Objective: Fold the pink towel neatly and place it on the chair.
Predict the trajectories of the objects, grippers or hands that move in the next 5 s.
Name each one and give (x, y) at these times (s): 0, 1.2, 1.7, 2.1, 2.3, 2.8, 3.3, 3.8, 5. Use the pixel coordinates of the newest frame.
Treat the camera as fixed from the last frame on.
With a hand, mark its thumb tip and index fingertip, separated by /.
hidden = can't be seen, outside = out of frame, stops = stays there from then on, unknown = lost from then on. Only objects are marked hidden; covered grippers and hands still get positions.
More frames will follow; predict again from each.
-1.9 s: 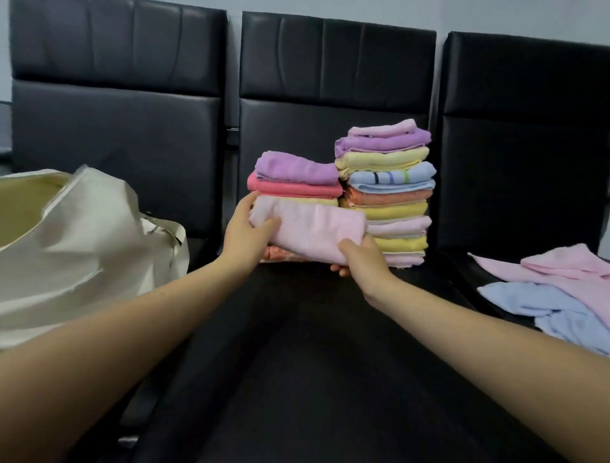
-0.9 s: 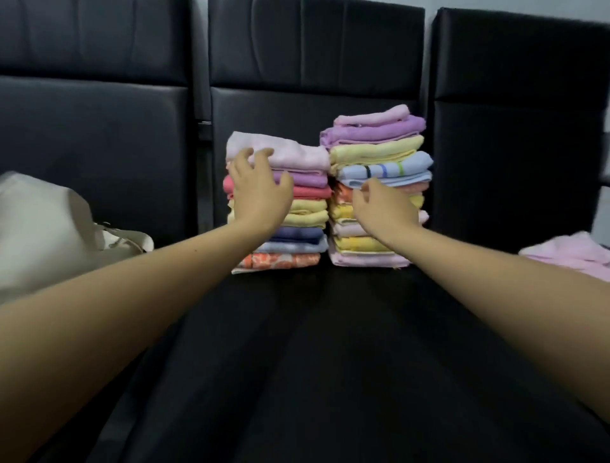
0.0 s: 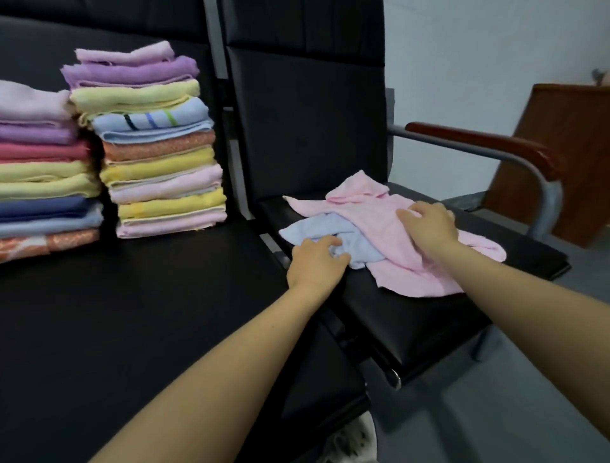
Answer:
pink striped towel: (386, 221) outside outside (22, 386) (29, 372) (74, 366) (76, 353) (24, 347) (48, 361)
left hand: (344, 251)/(340, 238) outside outside outside outside (30, 281)/(19, 298) outside outside outside
right hand: (401, 207)/(404, 212) outside (134, 249)/(140, 257) (156, 237)/(157, 248) (151, 203)/(155, 214) (160, 190)/(165, 194) (185, 204)/(209, 192) (98, 331)/(160, 304) (143, 343)/(205, 319)

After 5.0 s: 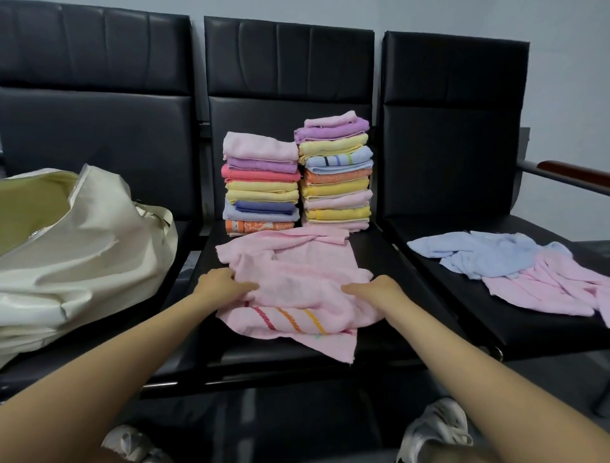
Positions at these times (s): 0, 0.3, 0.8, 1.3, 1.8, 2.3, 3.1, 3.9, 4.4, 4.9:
pink striped towel: (297, 284) (293, 297) (305, 278) (293, 299) (295, 295) (296, 303) (295, 295) (290, 285) (284, 281) (285, 286)
left hand: (256, 283)/(237, 292) (242, 253)/(244, 271) (234, 233)/(237, 222) (269, 322)/(245, 268) (226, 289)/(234, 276) (269, 323)/(272, 314) (290, 378)/(282, 340) (282, 306)/(256, 328) (211, 270)/(207, 284) (227, 286)/(201, 306)
right hand: (344, 286)/(367, 285) (345, 282)/(343, 283) (387, 219)/(377, 227) (349, 300)/(366, 273) (371, 298)/(352, 289) (311, 344)/(310, 338) (307, 327)/(308, 330) (290, 316)/(295, 313) (357, 278)/(338, 270) (351, 260)/(355, 273)

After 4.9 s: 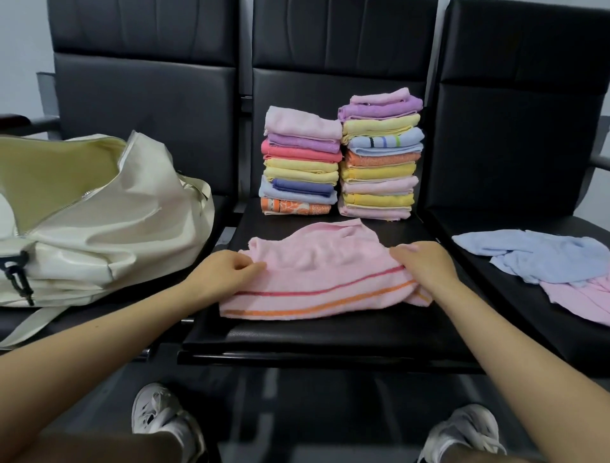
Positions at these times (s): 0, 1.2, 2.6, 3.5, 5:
pink striped towel: (322, 270) (329, 271) (325, 288) (324, 285) (305, 270)
left hand: (264, 264)/(238, 281) (253, 221)/(242, 200) (287, 325)/(295, 301) (336, 352)/(325, 329) (259, 224)/(253, 233)
right hand: (394, 249)/(398, 264) (298, 302)/(294, 284) (401, 265)/(400, 271) (398, 273)/(395, 279) (348, 219)/(350, 222)

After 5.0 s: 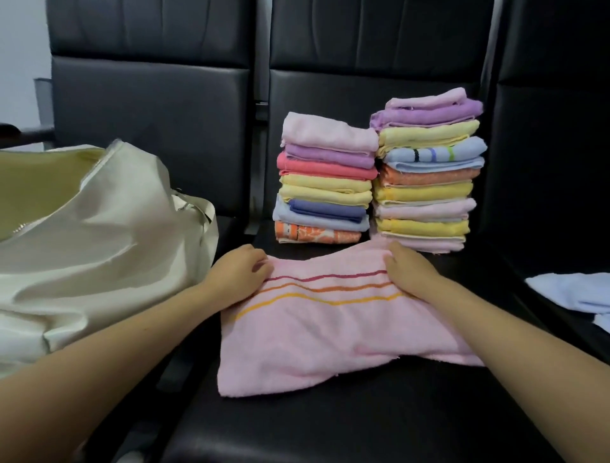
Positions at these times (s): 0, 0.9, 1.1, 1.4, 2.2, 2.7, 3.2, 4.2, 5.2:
pink striped towel: (329, 320) (326, 319) (330, 317) (336, 312) (446, 212) (392, 370) (375, 367) (407, 357) (399, 364)
left hand: (271, 259)/(263, 270) (254, 264)/(257, 267) (255, 263)/(256, 263) (253, 266)/(249, 271) outside (291, 208)/(293, 216) (291, 237)/(286, 237) (266, 398)/(246, 359) (238, 369)/(237, 368)
right hand: (385, 252)/(386, 254) (374, 250)/(369, 248) (372, 247)/(366, 248) (398, 238)/(396, 242) outside (489, 215)/(474, 211) (447, 256)/(454, 245) (348, 454)/(340, 411) outside/(329, 413)

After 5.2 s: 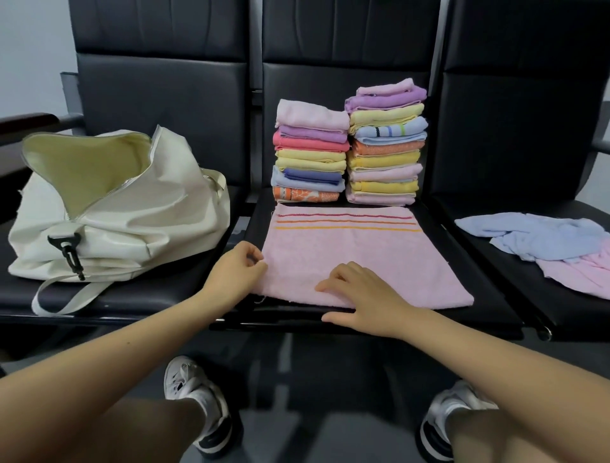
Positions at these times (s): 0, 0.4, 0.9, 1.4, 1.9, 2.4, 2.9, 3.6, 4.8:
pink striped towel: (353, 253) (354, 254) (348, 245) (347, 270) (337, 256) (342, 253) (314, 254) (330, 252) (318, 211)
left hand: (261, 262)/(260, 262) (311, 300)/(300, 288) (302, 267)/(277, 263) (281, 239)/(268, 257) (274, 211)/(274, 215) (310, 245)/(306, 230) (305, 245)/(306, 240) (322, 238)/(324, 247) (306, 215)/(311, 213)
right hand: (321, 312)/(315, 284) (324, 289)/(323, 288) (429, 271)/(403, 261) (445, 255)/(439, 261) (404, 215)/(403, 223) (395, 241)/(417, 246) (323, 221)/(319, 220) (356, 232)/(367, 231) (329, 206)/(320, 206)

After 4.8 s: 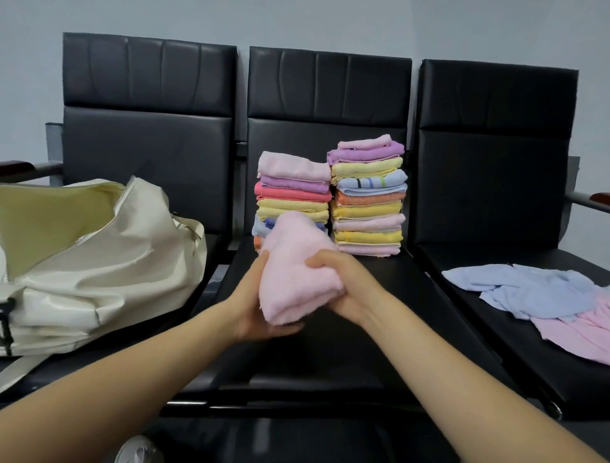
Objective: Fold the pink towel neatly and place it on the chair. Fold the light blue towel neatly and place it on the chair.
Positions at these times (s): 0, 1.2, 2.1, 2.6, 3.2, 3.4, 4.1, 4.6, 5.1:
pink striped towel: (295, 267) (294, 160) stops
light blue towel: (526, 290) hidden (500, 283) (456, 147) (295, 307) (310, 297) (340, 319) (292, 303) (327, 306)
left hand: (281, 273)/(287, 271) (274, 160)/(268, 153) (462, 285)/(466, 283) (389, 186)/(402, 195) (253, 236)/(266, 254) (213, 240)/(223, 249) (208, 268)/(219, 274) (224, 237)/(228, 248) (269, 233)/(269, 235)
right hand: (304, 267)/(296, 264) (310, 164)/(315, 162) (516, 272)/(520, 272) (484, 102)/(476, 114) (320, 270)/(316, 275) (382, 267)/(381, 271) (263, 331)/(243, 306) (302, 226)/(297, 236) (358, 211)/(371, 216)

